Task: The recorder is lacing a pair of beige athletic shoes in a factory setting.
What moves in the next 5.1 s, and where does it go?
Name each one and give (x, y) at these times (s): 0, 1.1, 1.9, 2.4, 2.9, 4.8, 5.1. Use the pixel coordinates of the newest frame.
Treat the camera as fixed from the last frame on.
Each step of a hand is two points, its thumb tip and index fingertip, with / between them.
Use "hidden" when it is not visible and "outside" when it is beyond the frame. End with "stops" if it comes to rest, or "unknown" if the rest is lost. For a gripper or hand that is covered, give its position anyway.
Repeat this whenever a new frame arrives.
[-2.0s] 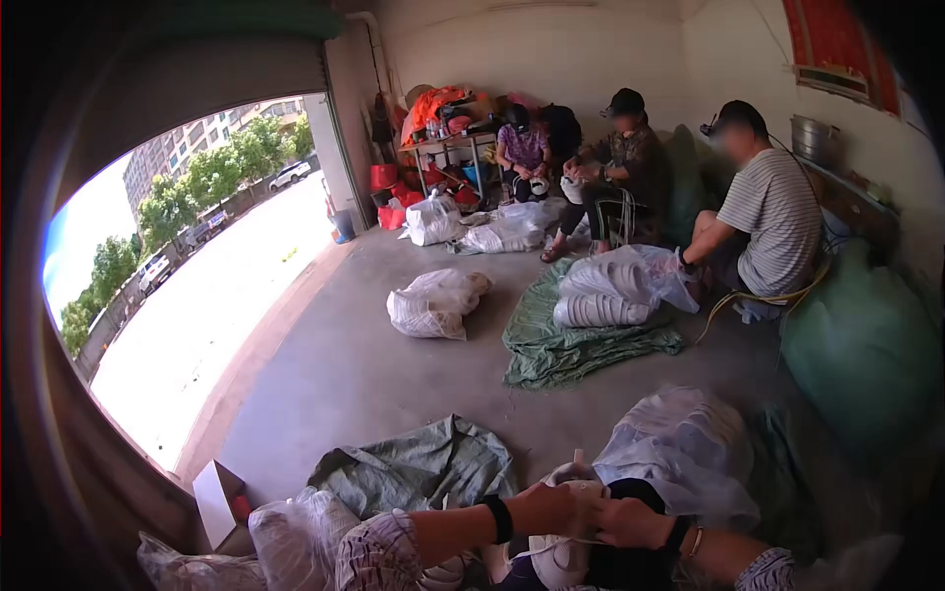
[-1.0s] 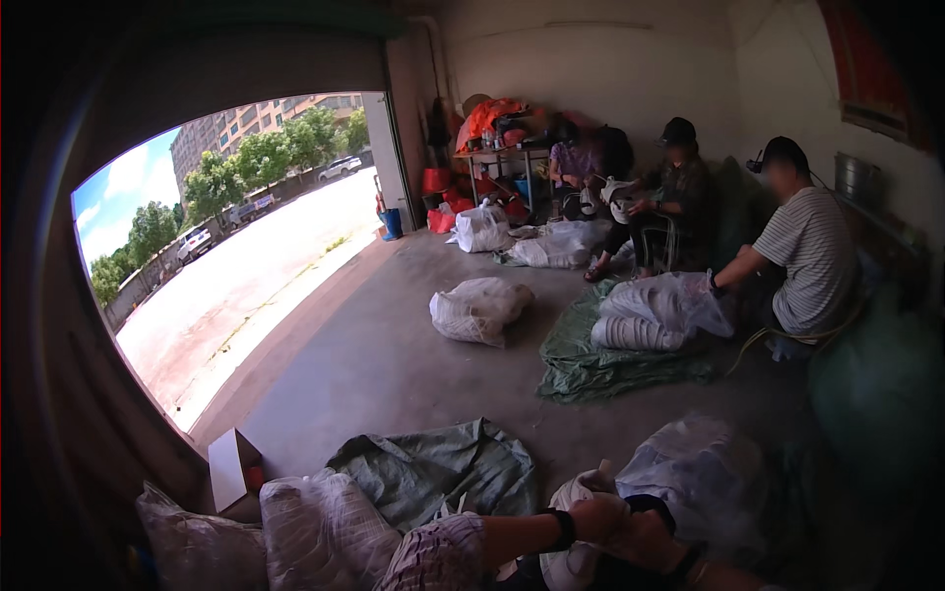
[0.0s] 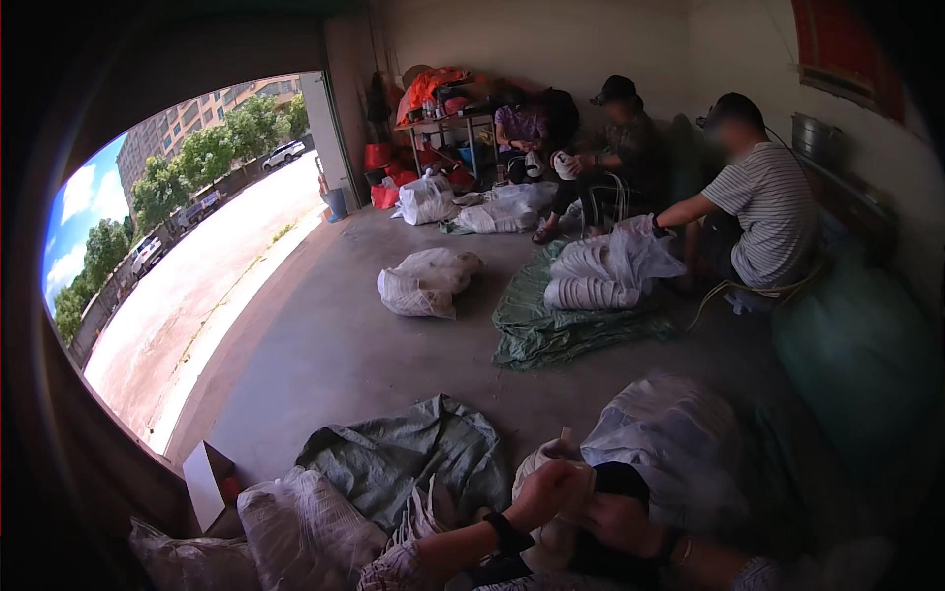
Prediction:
left hand: (578, 480)/(576, 474) (511, 493)/(524, 489) (540, 508)/(541, 496) (531, 521)/(518, 515) (522, 481)/(528, 485) (506, 492)/(513, 474) (522, 509)/(526, 508)
right hand: (578, 524)/(578, 511) (616, 492)/(612, 492) (641, 477)/(633, 487) (589, 513)/(593, 516) (574, 531)/(574, 535) (608, 505)/(608, 503) (592, 515)/(595, 515)

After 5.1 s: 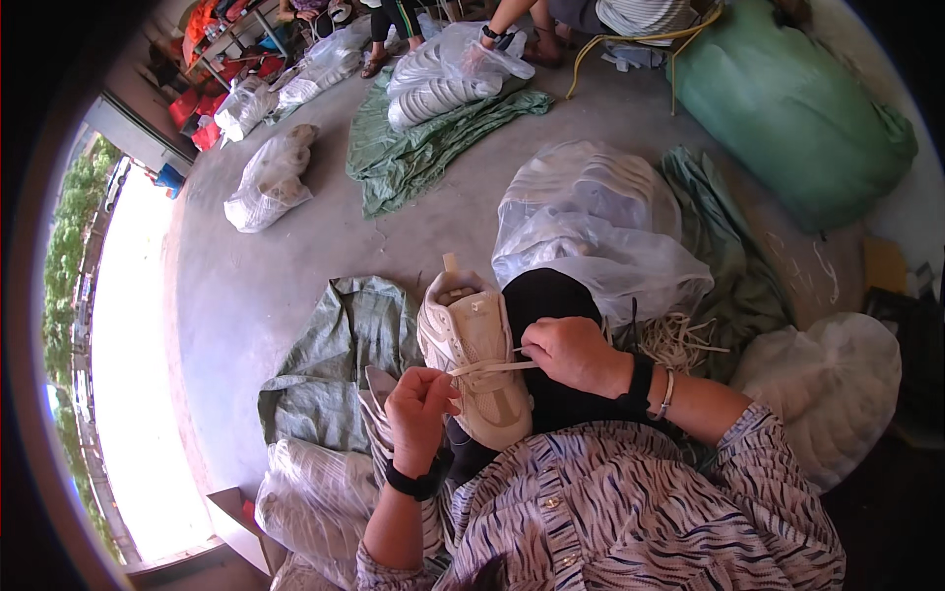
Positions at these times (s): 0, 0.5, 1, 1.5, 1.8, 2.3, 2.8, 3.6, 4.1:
beige athletic shoe: (474, 361) (476, 360) (474, 361) (479, 368) (481, 362) (474, 365) (459, 376) (470, 359) (474, 360)
beige shoelace: (484, 368) (485, 368) (488, 367) (485, 373) (501, 367) (466, 379) (480, 373) (494, 356) (487, 359)
left hand: (445, 379)/(449, 375) (459, 376)/(458, 383) (457, 361)/(451, 367) (458, 364)/(462, 346) (468, 353)/(463, 344) (458, 309)/(471, 322) (497, 337)/(519, 331) (483, 392)/(496, 374) (454, 399)/(452, 390)
right hand: (528, 350)/(533, 348) (524, 353)/(529, 350) (527, 351)/(522, 349) (512, 345)/(502, 335) (496, 349)/(488, 336) (489, 331)/(485, 337) (464, 291)/(457, 315) (535, 282)/(536, 298) (545, 266)/(545, 285)

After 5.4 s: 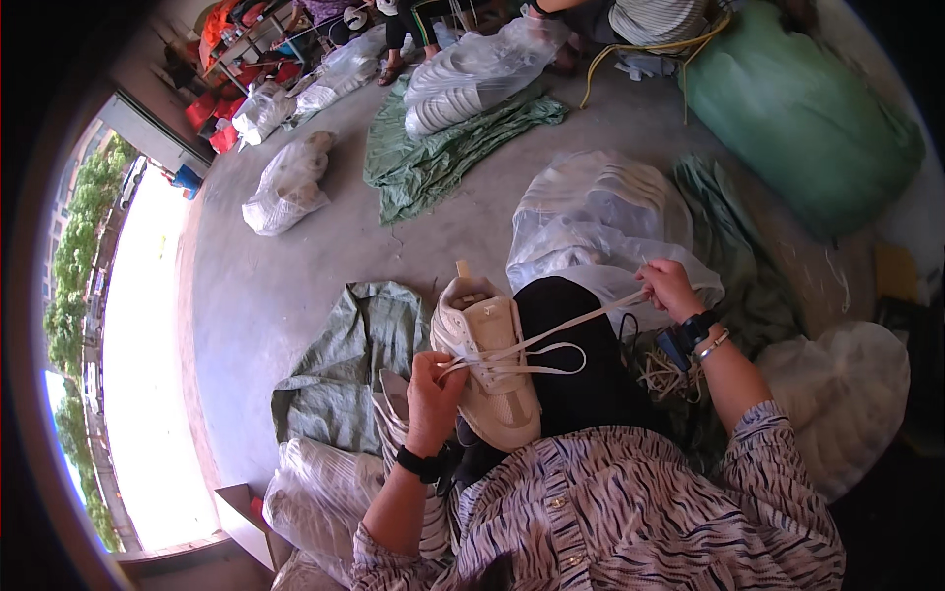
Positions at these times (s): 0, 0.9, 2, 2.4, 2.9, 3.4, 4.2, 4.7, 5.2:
left hand: (462, 368)/(446, 363) (259, 356)/(260, 346) (288, 364)/(291, 353) (357, 389)/(369, 409) (459, 372)/(466, 380) (463, 378)/(470, 386) (468, 363)/(466, 346) (476, 361)/(462, 360) (470, 332)/(470, 331)
right hand: (641, 268)/(637, 280) (527, 371)/(519, 369) (533, 352)/(533, 348) (638, 305)/(636, 313) (532, 347)/(536, 347) (531, 350)/(532, 350) (522, 343)/(523, 338) (511, 356)/(508, 341) (507, 333)/(500, 324)

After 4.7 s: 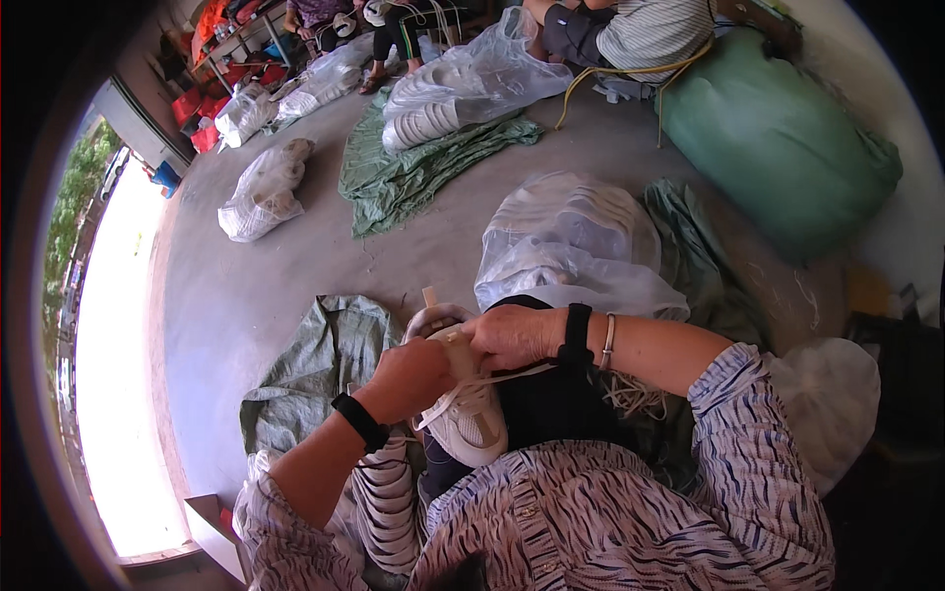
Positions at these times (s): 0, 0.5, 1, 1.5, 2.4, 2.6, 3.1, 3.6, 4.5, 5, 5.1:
beige shoelace: (470, 386) (464, 385) (467, 378) (476, 378) (471, 377) (472, 377) (488, 374) (507, 364) (436, 370) (460, 384) (462, 383)
left hand: (450, 373)/(436, 372) (445, 343)/(445, 342) (443, 372)/(441, 366) (450, 372)/(450, 366) (444, 369)/(442, 364) (440, 371)/(442, 365) (459, 367)/(461, 353) (470, 359)/(470, 351) (519, 397)/(520, 395) (446, 350)/(448, 342) (444, 356)/(444, 347)
right hand: (484, 368)/(481, 354) (481, 345)/(474, 336) (500, 319)/(489, 324) (500, 317)/(488, 322) (502, 316)/(492, 322) (505, 316)/(494, 321) (504, 314)/(491, 318) (490, 314)/(487, 315) (480, 334)/(479, 331) (480, 345)/(487, 340) (477, 350)/(484, 344)

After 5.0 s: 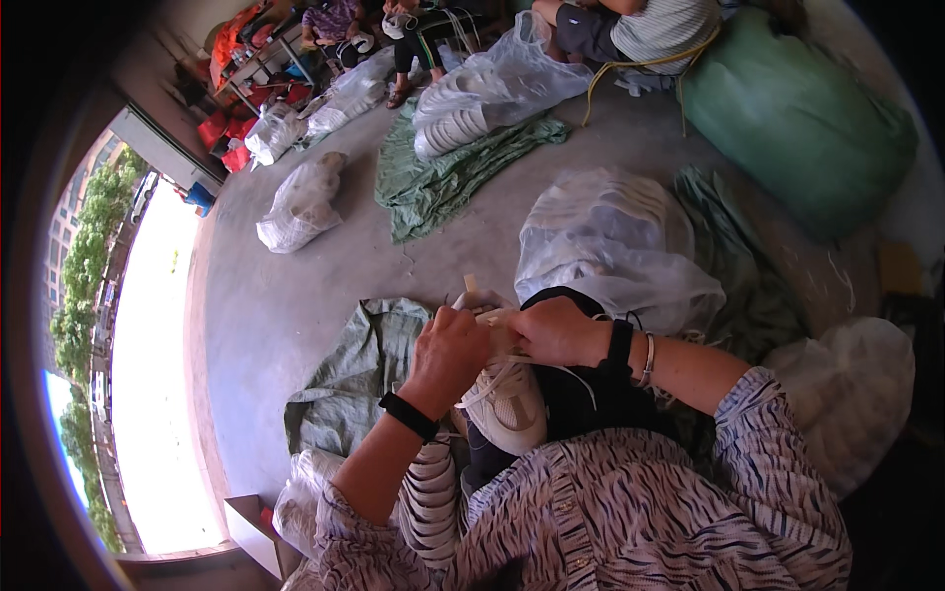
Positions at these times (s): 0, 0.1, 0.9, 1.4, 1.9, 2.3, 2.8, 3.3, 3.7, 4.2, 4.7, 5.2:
left hand: (483, 344)/(484, 336) (481, 350)/(481, 342) (494, 360)/(488, 347) (487, 372)/(481, 385) (338, 359)/(356, 347) (253, 392)/(258, 375) (334, 389)/(342, 376) (456, 374)/(455, 370) (469, 358)/(462, 344) (474, 388)/(464, 387) (449, 354)/(447, 351) (427, 348)/(425, 346)
right hand: (516, 339)/(523, 334) (513, 343)/(520, 338) (508, 340)/(512, 345) (523, 345)/(534, 337) (526, 359)/(533, 362) (574, 268)/(594, 308) (707, 229)/(693, 245) (547, 352)/(531, 339) (574, 329)/(574, 327) (545, 368)/(544, 355) (534, 348)/(537, 343) (538, 369)/(536, 359)

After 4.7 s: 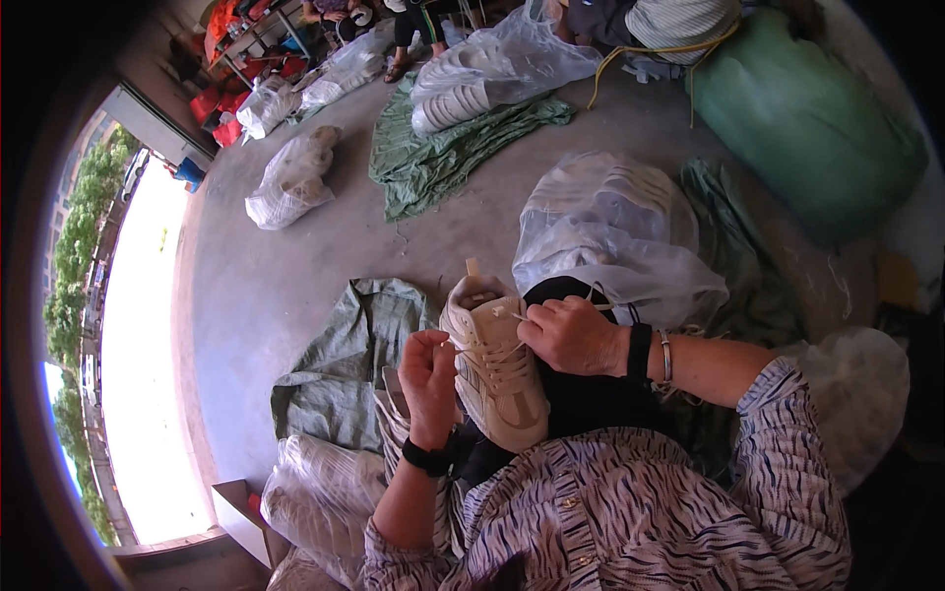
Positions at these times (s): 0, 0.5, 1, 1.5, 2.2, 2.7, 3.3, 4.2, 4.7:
left hand: (447, 344)/(445, 341) (424, 338)/(422, 335) (403, 358)/(401, 353) (437, 358)/(431, 336) (468, 350)/(456, 353) (472, 354)/(463, 351) (473, 348)/(463, 358) (436, 356)/(432, 359) (447, 360)/(453, 356)
right hand: (537, 340)/(541, 336) (541, 362)/(540, 353) (573, 347)/(574, 346) (589, 296)/(576, 272) (531, 316)/(525, 311) (547, 362)/(537, 357) (525, 349)/(507, 343) (539, 339)/(540, 339) (536, 342)/(538, 338)

